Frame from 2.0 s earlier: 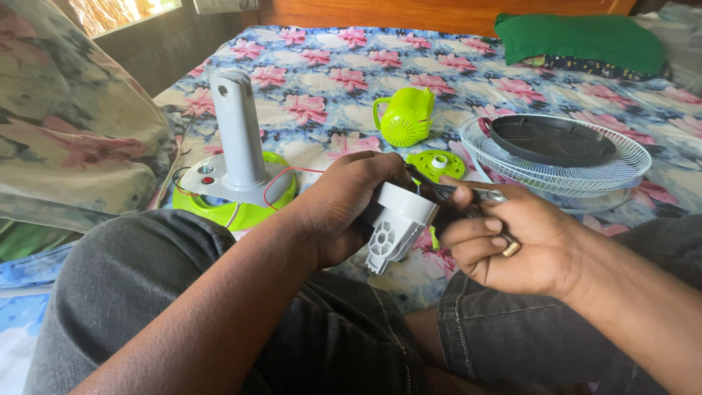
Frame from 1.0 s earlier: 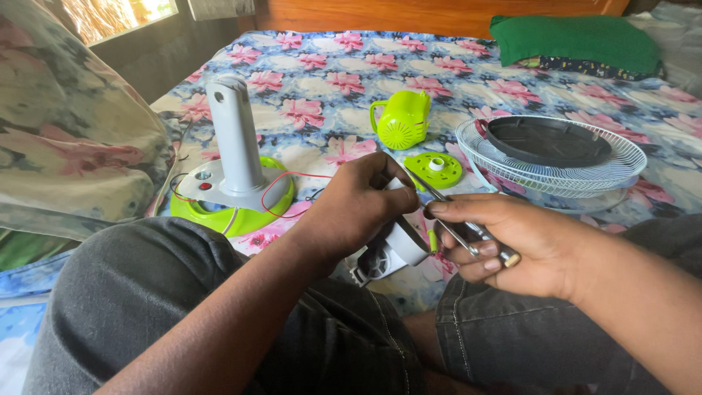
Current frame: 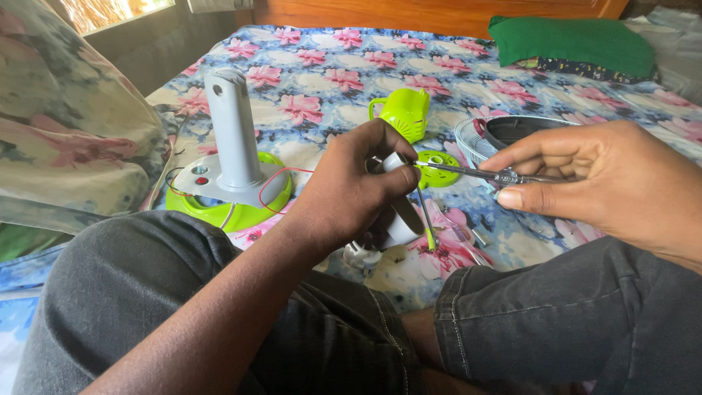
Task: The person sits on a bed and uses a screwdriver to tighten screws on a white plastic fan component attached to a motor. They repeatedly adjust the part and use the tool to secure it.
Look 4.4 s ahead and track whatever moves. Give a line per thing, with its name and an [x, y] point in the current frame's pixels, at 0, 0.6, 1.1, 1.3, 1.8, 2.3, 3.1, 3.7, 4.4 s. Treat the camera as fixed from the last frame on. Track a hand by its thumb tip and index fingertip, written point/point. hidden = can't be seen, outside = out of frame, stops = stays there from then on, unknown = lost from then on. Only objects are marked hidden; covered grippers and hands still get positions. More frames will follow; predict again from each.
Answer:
screwdriver: [505, 177] [521, 221] [517, 210] [514, 216] [533, 241] [531, 219] [535, 253] [546, 256] [503, 249]
white plastic fan neck bracket: [397, 211] [395, 227] [402, 231] [400, 237] [403, 244] [409, 239] [406, 250] stops
left hand: [412, 176]/[408, 163] [417, 219]/[415, 197] [426, 219]/[423, 199] [426, 228]/[421, 206] [430, 244]/[424, 219] [438, 226]/[433, 206] [435, 251]/[427, 226] [430, 254]/[427, 230] [430, 260]/[429, 236]
right hand: [502, 202]/[494, 174] [518, 206]/[497, 235] [525, 230]/[508, 208] [532, 229]/[512, 210] [535, 228]/[523, 245] [531, 234]/[518, 218] [541, 229]/[515, 261] [530, 234]/[505, 259] [511, 256]/[502, 248]

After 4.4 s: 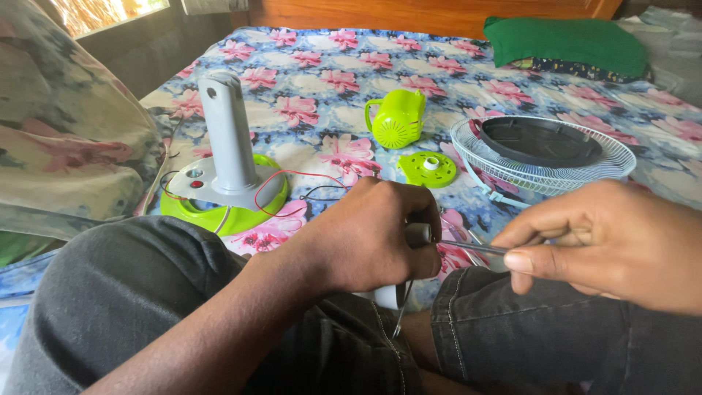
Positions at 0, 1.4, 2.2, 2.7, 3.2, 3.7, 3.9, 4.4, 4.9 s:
screwdriver: [499, 251] [546, 293] [484, 244] [451, 274] stops
white plastic fan neck bracket: [406, 258] [420, 261] [342, 248] [362, 204] [399, 174] [393, 165] [392, 155] [387, 154] [401, 163]
left hand: [428, 263]/[426, 239] [434, 274]/[427, 253] [379, 199]/[360, 181] [349, 159]/[362, 181] [346, 157]/[348, 173] [369, 163]/[387, 171] [362, 162]/[379, 164] [351, 161]/[370, 169] [365, 190]/[372, 190]
right hand: [507, 257]/[498, 250] [513, 270]/[513, 290] [447, 243]/[445, 251] [391, 209]/[383, 171] [433, 148]/[407, 160] [419, 128]/[405, 150] [410, 131]/[403, 140] [410, 155]/[403, 156] [408, 165]/[409, 150]

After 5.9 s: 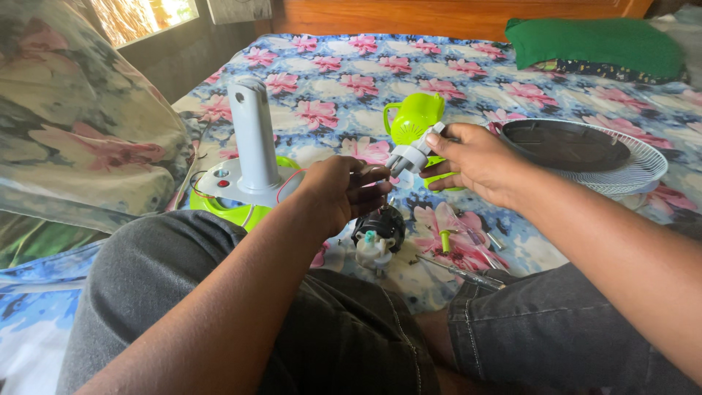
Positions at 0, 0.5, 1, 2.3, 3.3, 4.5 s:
white plastic fan neck bracket: [414, 154] [394, 147] [384, 160] [388, 192] [356, 205] [356, 205]
left hand: [358, 167]/[374, 169] [350, 175]/[364, 174] [357, 197]/[368, 203] [366, 231]/[368, 235] [370, 233]/[370, 236] [371, 228]/[369, 228]
right hand: [431, 138]/[424, 145] [399, 140]/[399, 129] [388, 157]/[394, 140] [388, 195]/[394, 174] [438, 253]/[431, 247] [446, 219]/[447, 223]

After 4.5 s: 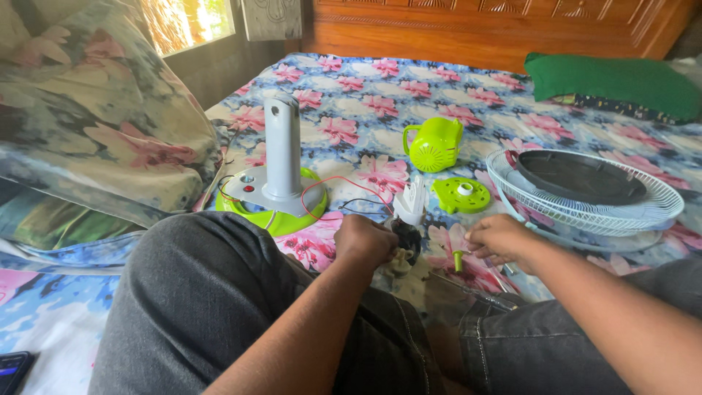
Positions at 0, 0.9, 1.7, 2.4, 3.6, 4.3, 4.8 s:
black fan motor with white gearbox: [401, 244] [379, 260] [379, 251] [393, 245] [402, 250] [398, 252] [393, 251]
left hand: [393, 240]/[391, 240] [366, 270]/[359, 259] [373, 261]/[375, 255] [381, 247]/[367, 245] [381, 254]/[367, 250] [389, 260]/[382, 255] [391, 258]/[386, 254]
right hand: [468, 237]/[468, 240] [495, 187]/[488, 184] [454, 244]/[450, 240] [465, 244]/[459, 240] [507, 230]/[503, 219] [480, 213]/[480, 213] [415, 236]/[407, 240]

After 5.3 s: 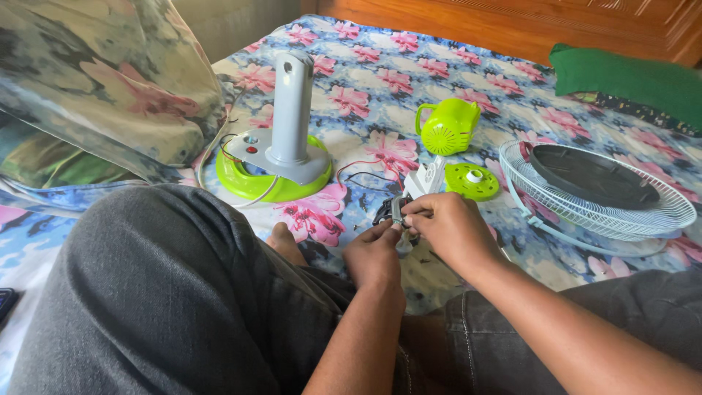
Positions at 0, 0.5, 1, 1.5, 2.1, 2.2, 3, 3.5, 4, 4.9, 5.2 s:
screwdriver: [462, 273] [462, 273] [462, 273] [462, 273] [462, 273] [462, 273] [502, 177] [484, 153] [450, 169] [451, 161] [434, 155]
right hand: [410, 218]/[407, 211] [405, 220]/[401, 211] [403, 219]/[400, 209] [397, 214]/[402, 212] [405, 198]/[417, 208] [438, 183]/[447, 199] [509, 184]/[504, 181] [471, 171]/[464, 151] [443, 192]/[437, 176] [445, 186]/[438, 170] [438, 171]/[426, 161]

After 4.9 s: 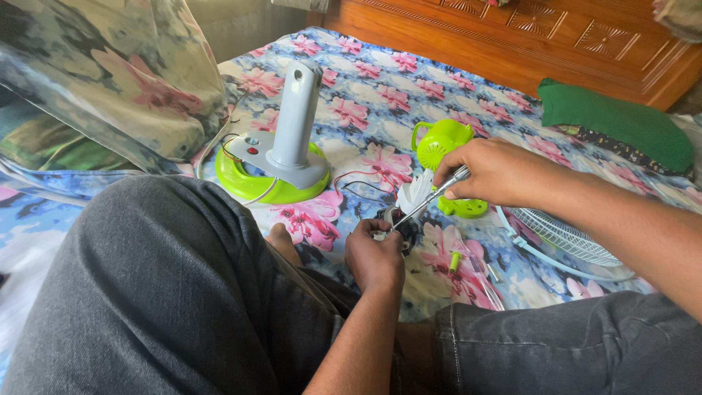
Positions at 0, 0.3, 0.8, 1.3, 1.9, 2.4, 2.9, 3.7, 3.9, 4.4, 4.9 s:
screwdriver: [455, 178] [440, 171] [434, 173] [440, 166] [433, 186] [445, 176] [437, 197] [442, 209] [437, 212] [465, 179] [444, 176]
white plastic fan neck bracket: [415, 194] [415, 194] [415, 194] [415, 194] [415, 194] [415, 194] [415, 194] [415, 194] [415, 194] [415, 194] [429, 190]
left hand: [393, 235]/[386, 230] [396, 236]/[388, 231] [398, 238]/[391, 231] [399, 240]/[392, 232] [399, 237]/[385, 243] [402, 243]/[389, 242] [396, 245]/[391, 245] [396, 247]/[392, 249] [400, 247]/[394, 251] [395, 254]/[370, 231] [403, 252]/[381, 241]
right hand: [446, 201]/[440, 186] [441, 187]/[430, 175] [418, 189]/[418, 169] [433, 184]/[430, 175] [430, 184]/[446, 184] [425, 200]/[421, 179] [434, 195]/[445, 195] [429, 200]/[446, 217] [431, 220]/[433, 205] [448, 206]/[446, 172] [420, 195]/[425, 170]

